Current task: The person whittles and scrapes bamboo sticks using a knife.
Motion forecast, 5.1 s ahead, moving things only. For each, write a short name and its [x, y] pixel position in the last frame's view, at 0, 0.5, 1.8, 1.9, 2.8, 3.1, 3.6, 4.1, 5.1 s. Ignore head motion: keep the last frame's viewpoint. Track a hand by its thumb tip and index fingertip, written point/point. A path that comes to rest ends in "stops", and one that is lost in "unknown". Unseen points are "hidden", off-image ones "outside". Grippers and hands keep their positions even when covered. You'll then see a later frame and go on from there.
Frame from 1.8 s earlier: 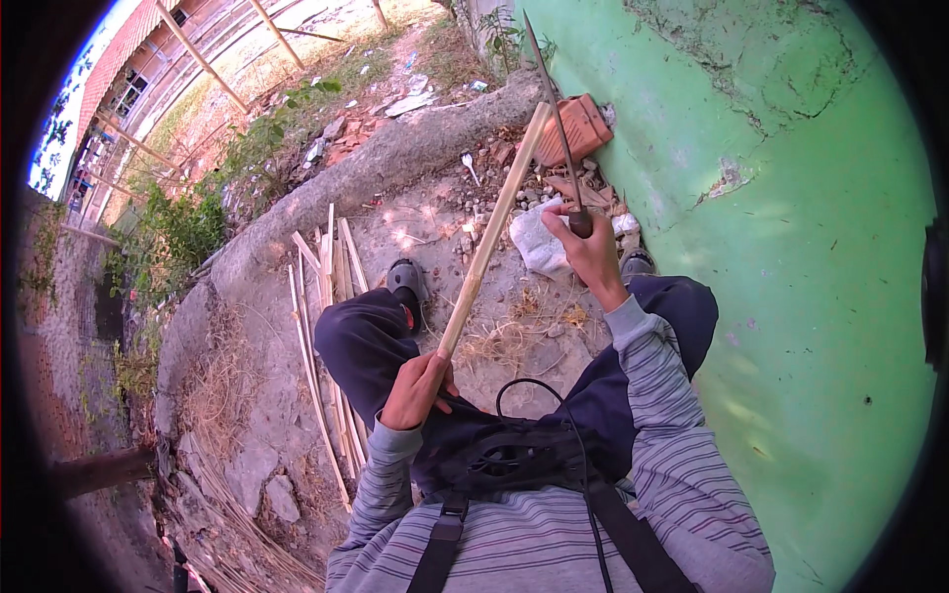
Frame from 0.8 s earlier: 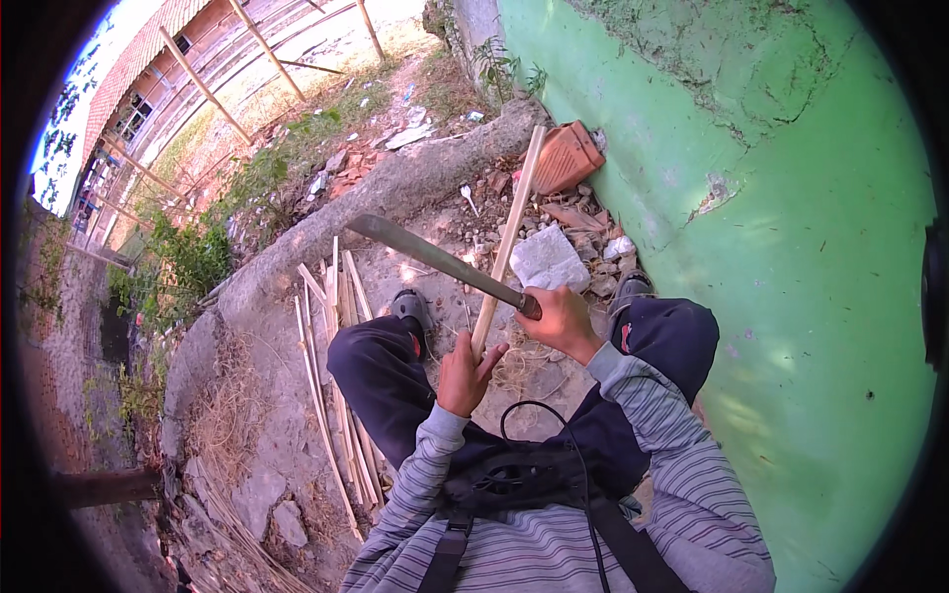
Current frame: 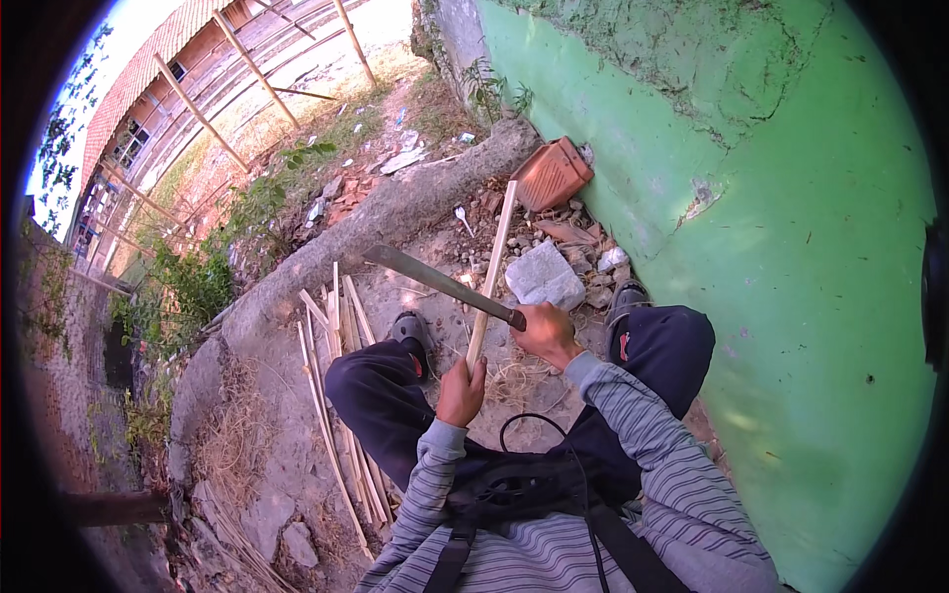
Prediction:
machete with dark wooden handle: [452, 286] [438, 305] [453, 298] [451, 307] [437, 306] [435, 320] [432, 325] [456, 293] [444, 321]
long split bamboo strip: [489, 285] [482, 292] [486, 313] [489, 311] [479, 308] [478, 313] [481, 317] [480, 329] [478, 347]
left hand: [483, 360]/[473, 371] [480, 370]/[468, 378] [476, 387]/[479, 403] [477, 385]/[481, 401] [473, 376]/[471, 382] [468, 379]/[465, 384] [470, 384]/[467, 387] [467, 397]/[462, 400] [458, 413]/[452, 413]

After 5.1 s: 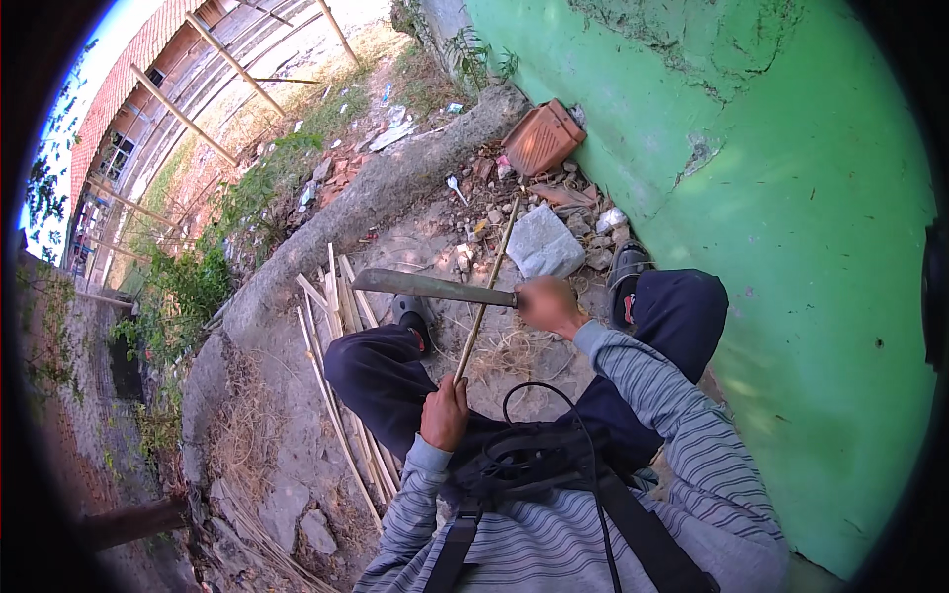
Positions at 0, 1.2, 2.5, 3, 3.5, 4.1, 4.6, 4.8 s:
machete with dark wooden handle: [443, 289] [488, 240] [557, 205] [603, 213] [605, 220] [601, 219] [484, 300] [504, 273]
long split bamboo strip: [479, 313] [464, 369] [485, 318] [527, 313] [546, 308] [540, 312] [543, 302] [537, 307]
left hand: [463, 383]/[457, 383] [453, 412]/[445, 418] [473, 362]/[474, 385] [505, 348]/[509, 369] [522, 349]/[517, 375] [516, 347]/[513, 378] [521, 351]/[520, 356] [513, 363]/[514, 349]
right hand: [524, 299]/[529, 295] [547, 274]/[552, 272] [534, 261]/[534, 263] [566, 260]/[564, 261] [568, 291]/[568, 291] [567, 296]/[566, 297] [554, 338]/[561, 331] [557, 329]/[562, 323]

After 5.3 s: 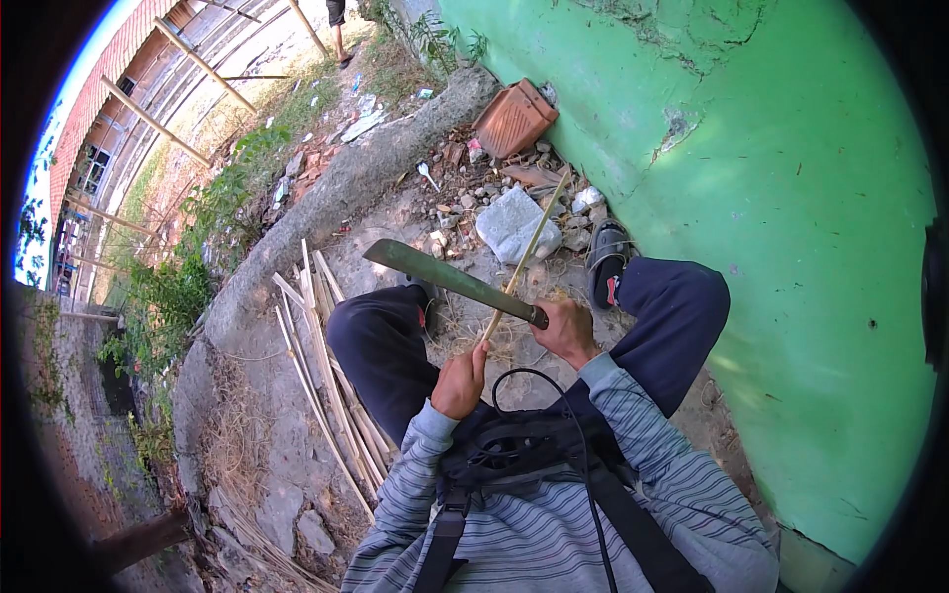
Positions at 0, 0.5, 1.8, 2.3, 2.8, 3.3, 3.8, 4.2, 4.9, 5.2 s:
machete with dark wooden handle: [461, 282] [474, 256] [487, 241] [480, 261] [499, 231] [475, 247] [498, 236] [518, 188] [692, 144] [758, 173]
long split bamboo strip: [506, 296] [483, 324] [477, 335] [472, 347] [454, 379] [434, 404] [381, 409] [344, 388] [405, 253] [457, 205]
left hand: [480, 363]/[482, 341] [469, 373]/[468, 360] [459, 380]/[454, 389] [458, 386]/[448, 398] [447, 404]/[438, 417] [430, 428]/[423, 442] [377, 451]/[380, 470] [328, 411]/[341, 440] [348, 287]/[331, 294] [401, 224]/[382, 208]
right hand: [531, 316]/[535, 311] [531, 304]/[533, 298] [543, 294]/[546, 282] [546, 294]/[550, 285] [550, 282]/[556, 278] [532, 290]/[537, 283] [531, 285]/[539, 287] [507, 251]/[505, 257] [626, 174]/[629, 185] [691, 205]/[697, 213]

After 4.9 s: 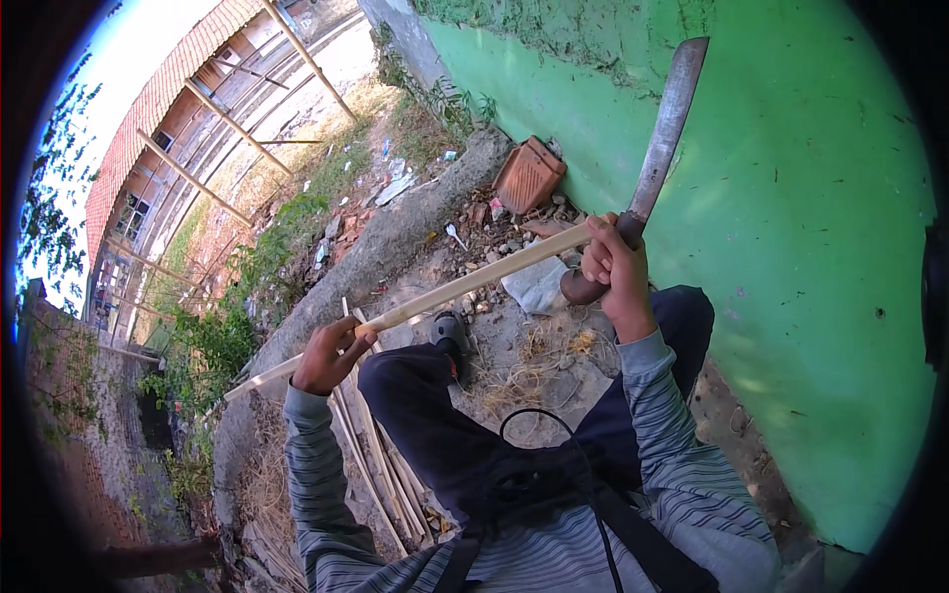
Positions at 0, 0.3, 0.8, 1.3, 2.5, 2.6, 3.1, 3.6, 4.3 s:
machete with dark wooden handle: [649, 181] [705, 194] [676, 221] [614, 226] [428, 286] [421, 314] [428, 376] [430, 390] [434, 374]
long split bamboo strip: [415, 307] [452, 266] [510, 303] [471, 322] [366, 394] [388, 396] [435, 388] [447, 384] [446, 386]
left hand: [374, 336]/[361, 343] [416, 284]/[401, 271] [483, 308]/[480, 290] [508, 356]/[487, 303] [298, 509]/[338, 496] [315, 526]/[353, 510] [343, 512]/[388, 506] [343, 528]/[401, 511] [337, 523]/[396, 507]
right hand: [592, 221]/[599, 230] [644, 239]/[653, 245] [619, 303]/[629, 291] [564, 326]/[559, 319] [510, 367]/[529, 360] [505, 381]/[526, 368] [509, 413]/[521, 397] [514, 412]/[522, 401] [516, 406]/[524, 398]

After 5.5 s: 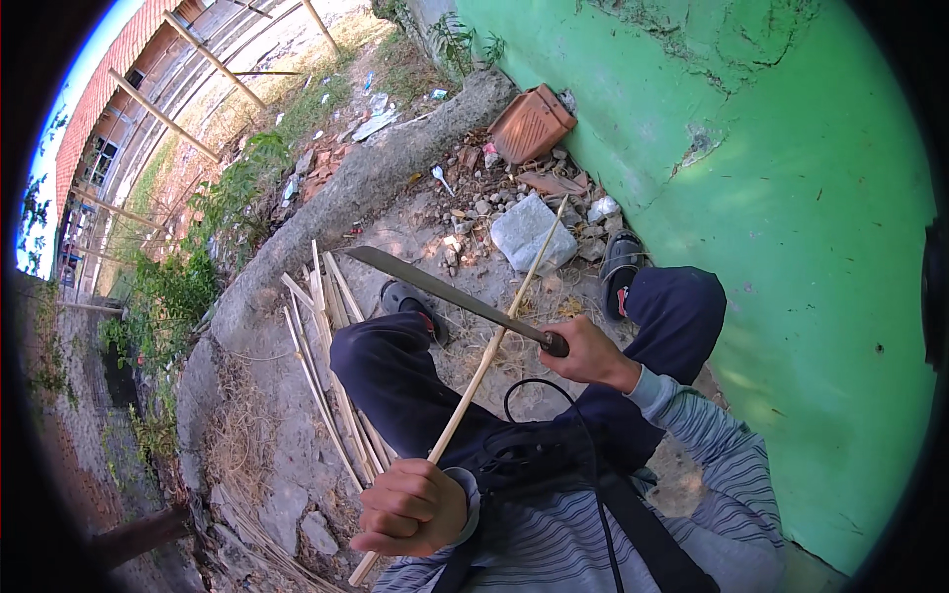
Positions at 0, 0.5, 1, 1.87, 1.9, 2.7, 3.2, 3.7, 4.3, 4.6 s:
machete with dark wooden handle: [463, 299] [444, 315] [438, 307] [398, 356] [392, 366] [444, 308] [446, 291] [461, 281] [473, 268] [500, 241]
long split bamboo strip: [477, 377] [459, 375] [435, 382] [398, 422] [400, 420] [405, 428] [422, 406] [440, 397] stops
left hand: [345, 540]/[409, 525] [313, 523]/[377, 518] [233, 545]/[303, 550] [185, 592]/outside outside outside [346, 526]/[396, 449] [343, 495]/[403, 469] [335, 490]/[393, 468] [337, 484]/[394, 465]
right hand: [544, 358]/[547, 347] [531, 364]/[531, 352] [519, 363]/[523, 353] [499, 397]/[502, 382] [499, 402]/[500, 386] [523, 361]/[530, 351] [525, 354]/[533, 346] [529, 344]/[535, 335] [530, 329]/[539, 326] [537, 298]/[548, 297]

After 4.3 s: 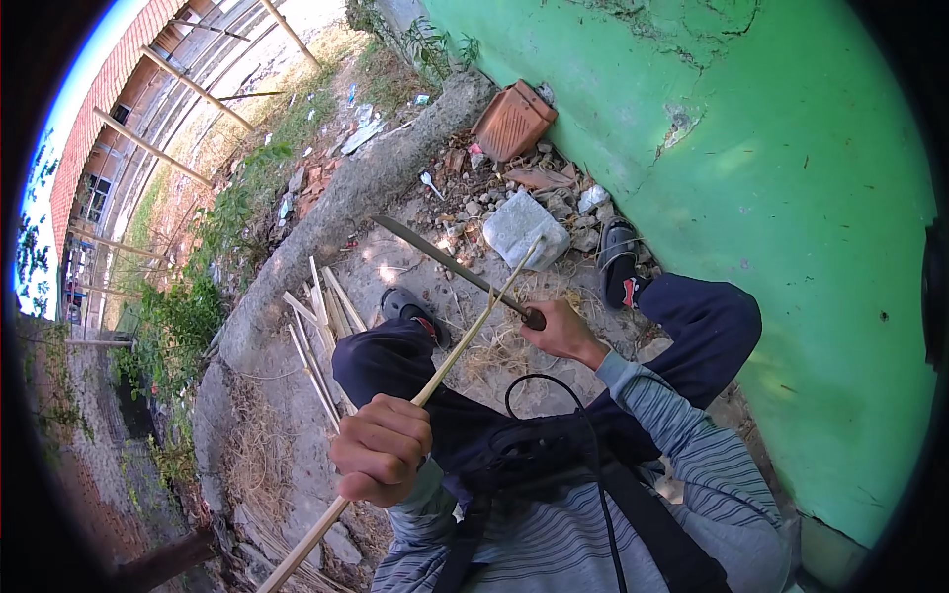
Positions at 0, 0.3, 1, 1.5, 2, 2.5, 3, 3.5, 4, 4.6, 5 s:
machete with dark wooden handle: [463, 271] [489, 242] [513, 229] [493, 242] [521, 245] [528, 250] [557, 248] [521, 248] [430, 262] [401, 330] [353, 389]
long split bamboo strip: [415, 403] [416, 401] [403, 393] [382, 397] [394, 407] [397, 414] [367, 395] [387, 395] [366, 414] [352, 438] [374, 461]
left hand: [324, 493]/[385, 472] [325, 488]/[385, 469] [314, 462]/[379, 456] [308, 456]/[367, 452] [326, 487]/[377, 471] [332, 494]/[381, 475] [277, 477]/[325, 434] [283, 489]/[357, 437] [326, 527]/[294, 424] [281, 579]/[244, 492] outside/[291, 540]
right hand: [524, 327]/[533, 323] [530, 295]/[542, 293] [539, 289]/[548, 286] [530, 299]/[541, 300] [538, 299]/[546, 305] [549, 298]/[558, 301] [570, 304]/[580, 307] [536, 295]/[548, 301] [507, 343]/[518, 341] [501, 401]/[508, 409] [482, 460]/[484, 444]

